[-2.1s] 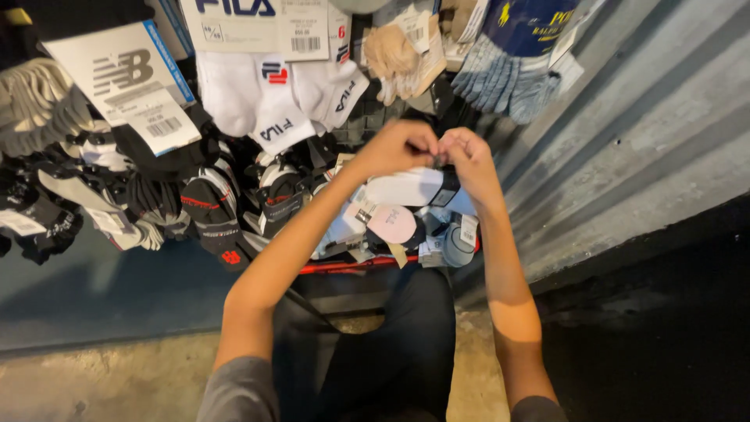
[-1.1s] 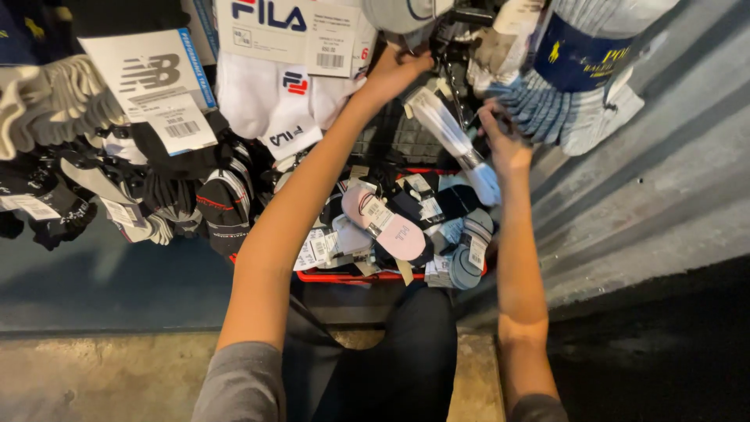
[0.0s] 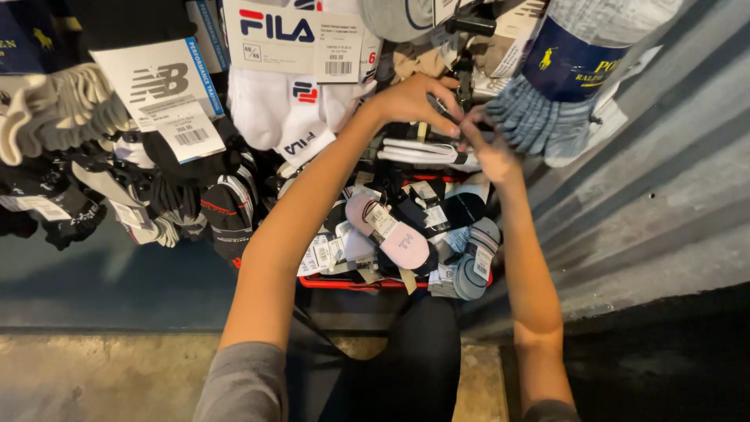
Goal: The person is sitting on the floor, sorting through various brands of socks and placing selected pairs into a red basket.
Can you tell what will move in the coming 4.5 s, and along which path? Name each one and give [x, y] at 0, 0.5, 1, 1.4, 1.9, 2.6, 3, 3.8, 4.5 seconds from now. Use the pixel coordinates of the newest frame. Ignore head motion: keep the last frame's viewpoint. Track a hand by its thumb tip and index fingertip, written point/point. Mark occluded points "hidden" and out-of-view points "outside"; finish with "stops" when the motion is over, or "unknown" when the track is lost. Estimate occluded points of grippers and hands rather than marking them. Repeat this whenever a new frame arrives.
white liner sock pack with black band: [428, 154] [449, 166] [447, 120] [444, 103] [424, 135] [431, 131] [431, 131] [431, 131] hidden
pink liner sock pack: [387, 231] [387, 231] [387, 231] [387, 231] [387, 231] [381, 247] [378, 247] [467, 193] [448, 176]
beige liner sock bundle: [416, 62] [422, 70] [417, 58] [413, 42] [435, 83] stops
left hand: [446, 133]/[452, 123] [454, 135]/[458, 128] [434, 94]/[438, 83] [430, 73]/[432, 58] [432, 146]/[429, 119] [362, 250]/[370, 211] [381, 261]/[375, 234] [478, 180]/[473, 174] [464, 139]/[468, 126]
right hand: [464, 124]/[467, 121] [469, 124]/[471, 127] [463, 87]/[463, 92] [465, 65]/[465, 64] [442, 133]/[451, 118] [387, 258]/[398, 235] [401, 264]/[402, 247] [476, 183]/[483, 173] [476, 140]/[480, 142]

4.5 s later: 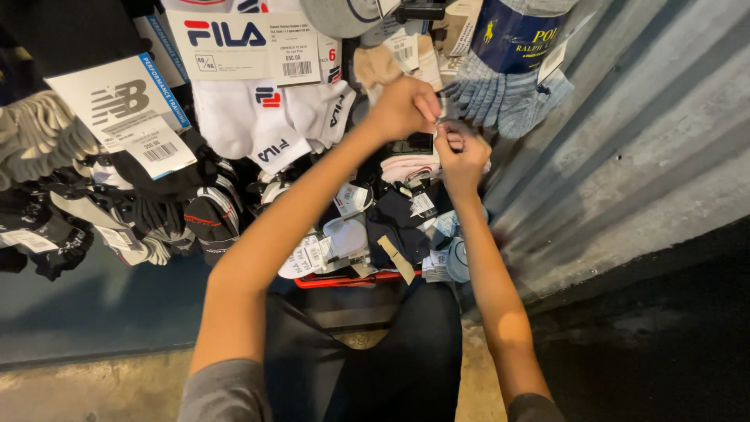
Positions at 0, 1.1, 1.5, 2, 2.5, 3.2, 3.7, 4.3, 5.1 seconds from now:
pink liner sock pack: [412, 168] [406, 157] [403, 169] [420, 147] [429, 140] [418, 123] [410, 136] stops
white liner sock pack with black band: [323, 249] [323, 249] [323, 249] [323, 249] [323, 249] [323, 249] [323, 249] [305, 253] [318, 274]
beige liner sock bundle: [394, 66] [371, 62] [366, 69] [367, 60] [367, 57] [378, 90] stops
left hand: [431, 129]/[433, 115] [420, 122]/[424, 112] [421, 141]/[417, 126] [419, 118]/[418, 112] [416, 102]/[411, 91] [407, 112]/[393, 100] [353, 171]/[346, 165] [286, 268]/[267, 271] [306, 317]/[304, 307]
right hand: [442, 128]/[446, 130] [448, 132]/[438, 118] [437, 130]/[439, 129] [441, 117]/[444, 115] [447, 92]/[442, 87] [433, 114]/[438, 99] [455, 198]/[455, 199] [343, 296]/[346, 284] [357, 283]/[355, 272]

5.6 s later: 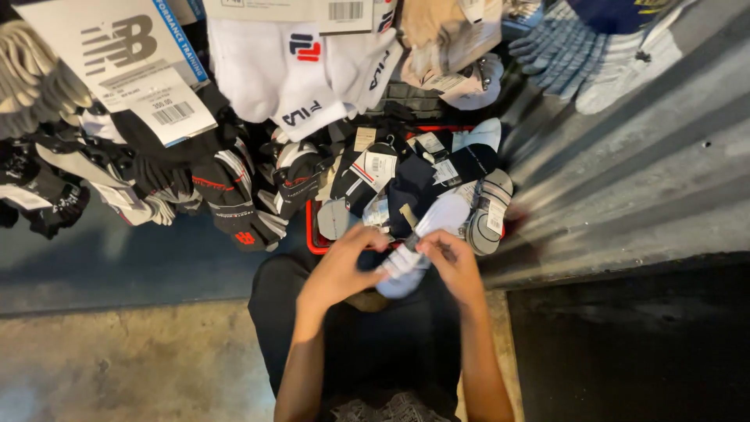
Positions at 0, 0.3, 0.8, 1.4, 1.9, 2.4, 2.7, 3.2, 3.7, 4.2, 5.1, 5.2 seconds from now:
pink liner sock pack: [459, 86] [459, 86] [447, 59] hidden hidden [465, 66] [458, 81] [441, 58] [451, 59] [447, 53] [466, 78] [466, 78]
white liner sock pack with black band: [420, 243] [449, 231] [462, 108] [489, 103] [491, 98] [422, 182] [424, 185] [423, 182] stops
beige liner sock bundle: [448, 33] [448, 33] [444, 5] outside outside [454, 13] [454, 13] [431, 2] hidden hidden [459, 12] [459, 12]
left hand: [386, 272]/[383, 243] [454, 176]/[496, 142] [460, 23]/[447, 5] [470, 69]/[460, 57] [479, 64]/[478, 56] [410, 160]/[410, 153] [408, 160]/[405, 151] outside outside outside [414, 149]/[410, 141] [412, 158]/[403, 156]
right hand: [425, 247]/[421, 248] [467, 207]/[465, 206] [495, 76]/[497, 71] [498, 59]/[494, 48] [507, 77]/[506, 78] [432, 152]/[430, 147] [457, 86]/[505, 63] [463, 70]/[487, 23] [493, 16]/[491, 16] [490, 1]/[485, 4] [424, 159]/[428, 151] [420, 155]/[424, 150]

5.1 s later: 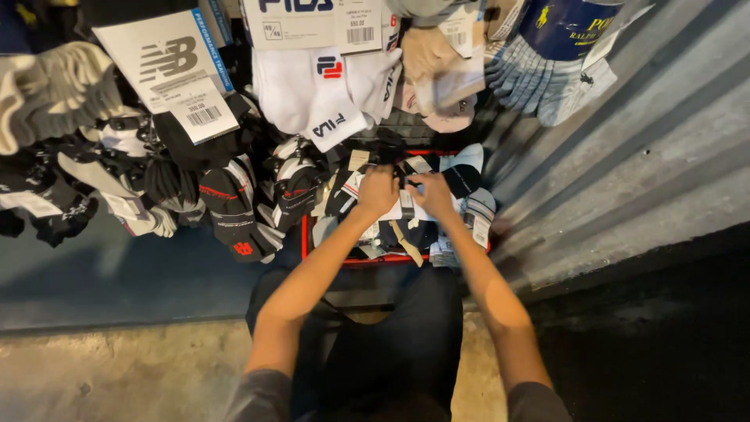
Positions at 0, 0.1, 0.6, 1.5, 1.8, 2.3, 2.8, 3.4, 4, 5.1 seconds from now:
white liner sock pack with black band: [405, 205] [405, 203] [427, 196] [443, 114] [447, 102] [435, 106] stops
black Tommy Hilfiger liner sock pack: [457, 183] [457, 183] [457, 183] [457, 183] [457, 183] [457, 183] [457, 183] [457, 183] [433, 181] [399, 205]
beige liner sock bundle: [441, 63] [441, 63] [441, 63] [406, 25] [407, 29] [413, 59] stops
left hand: [397, 178]/[393, 171] [396, 186]/[388, 185] [417, 175]/[418, 175] [430, 77]/[428, 75] [430, 70]/[427, 68] [403, 100]/[379, 82] [370, 261]/[363, 240] [349, 234]/[332, 217] [393, 253]/[389, 230] [395, 245]/[394, 222]
right hand: [407, 186]/[411, 179] [403, 183]/[407, 179] [432, 180]/[435, 171] [460, 88]/[460, 74] [461, 77]/[462, 61] [455, 110]/[471, 94] [391, 247]/[395, 238] [393, 256]/[399, 246] [428, 189]/[437, 196] [403, 231]/[421, 208]

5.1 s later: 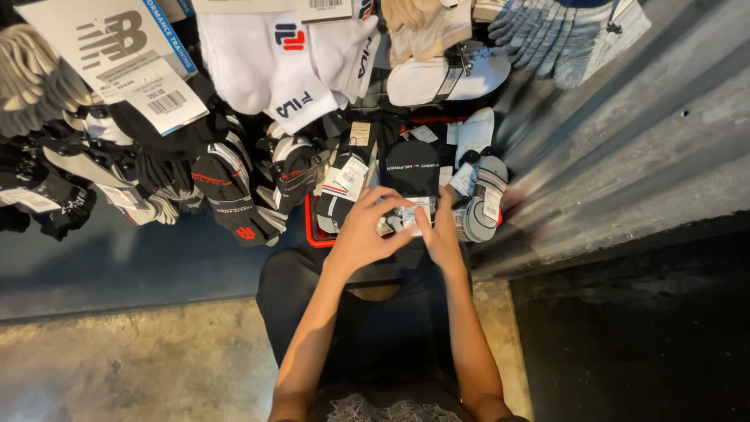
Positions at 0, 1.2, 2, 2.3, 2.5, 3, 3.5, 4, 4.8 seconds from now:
black Tommy Hilfiger liner sock pack: [412, 188] [473, 143] [449, 96] [446, 109] stops
grey striped liner sock pack: [485, 199] [485, 199] [485, 199] [485, 199] [485, 199] [495, 187] [427, 242] [430, 228] [437, 156]
left hand: [409, 225]/[408, 201] [451, 105]/[452, 102] [438, 105]/[424, 71] [415, 117]/[426, 84] [390, 136]/[393, 100] [388, 233]/[381, 211] [414, 221]/[408, 198] [405, 218]/[404, 214] [396, 225]/[397, 214]
right hand: [417, 209]/[437, 184] [478, 99]/[479, 94] [460, 99]/[480, 73] [457, 131]/[478, 93] [487, 136]/[506, 108] [480, 215]/[498, 204] [431, 252]/[424, 229] [437, 233]/[435, 219] [451, 189]/[460, 185]

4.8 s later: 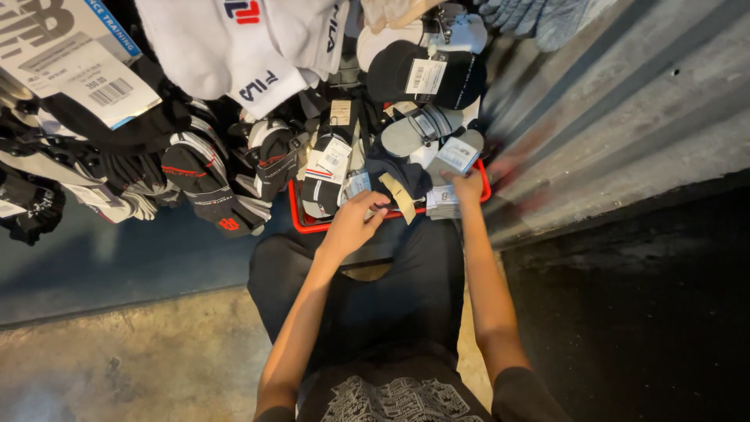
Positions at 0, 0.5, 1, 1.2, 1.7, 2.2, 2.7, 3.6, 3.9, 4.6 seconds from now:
grey New Balance ankle sock pack: [451, 172] [441, 191] [369, 233] [355, 245] [335, 241] [323, 252] [236, 292] [146, 370] [206, 339] [203, 321]
left hand: [385, 211]/[386, 200] [380, 217]/[379, 205] [366, 223]/[378, 222] [348, 238]/[360, 232] [332, 238]/[331, 228] [304, 238]/[301, 219] [360, 271]/[357, 246] [319, 274]/[266, 248] [324, 293]/[314, 268] [316, 310]/[311, 276]
right hand: [442, 171]/[451, 166] [444, 208]/[451, 181] [378, 269]/[388, 227] [367, 279]/[375, 237] [377, 279]/[381, 268] [389, 269]/[387, 268] [356, 257]/[361, 229] [343, 268]/[336, 260] [330, 261]/[327, 256] [318, 228]/[318, 223]

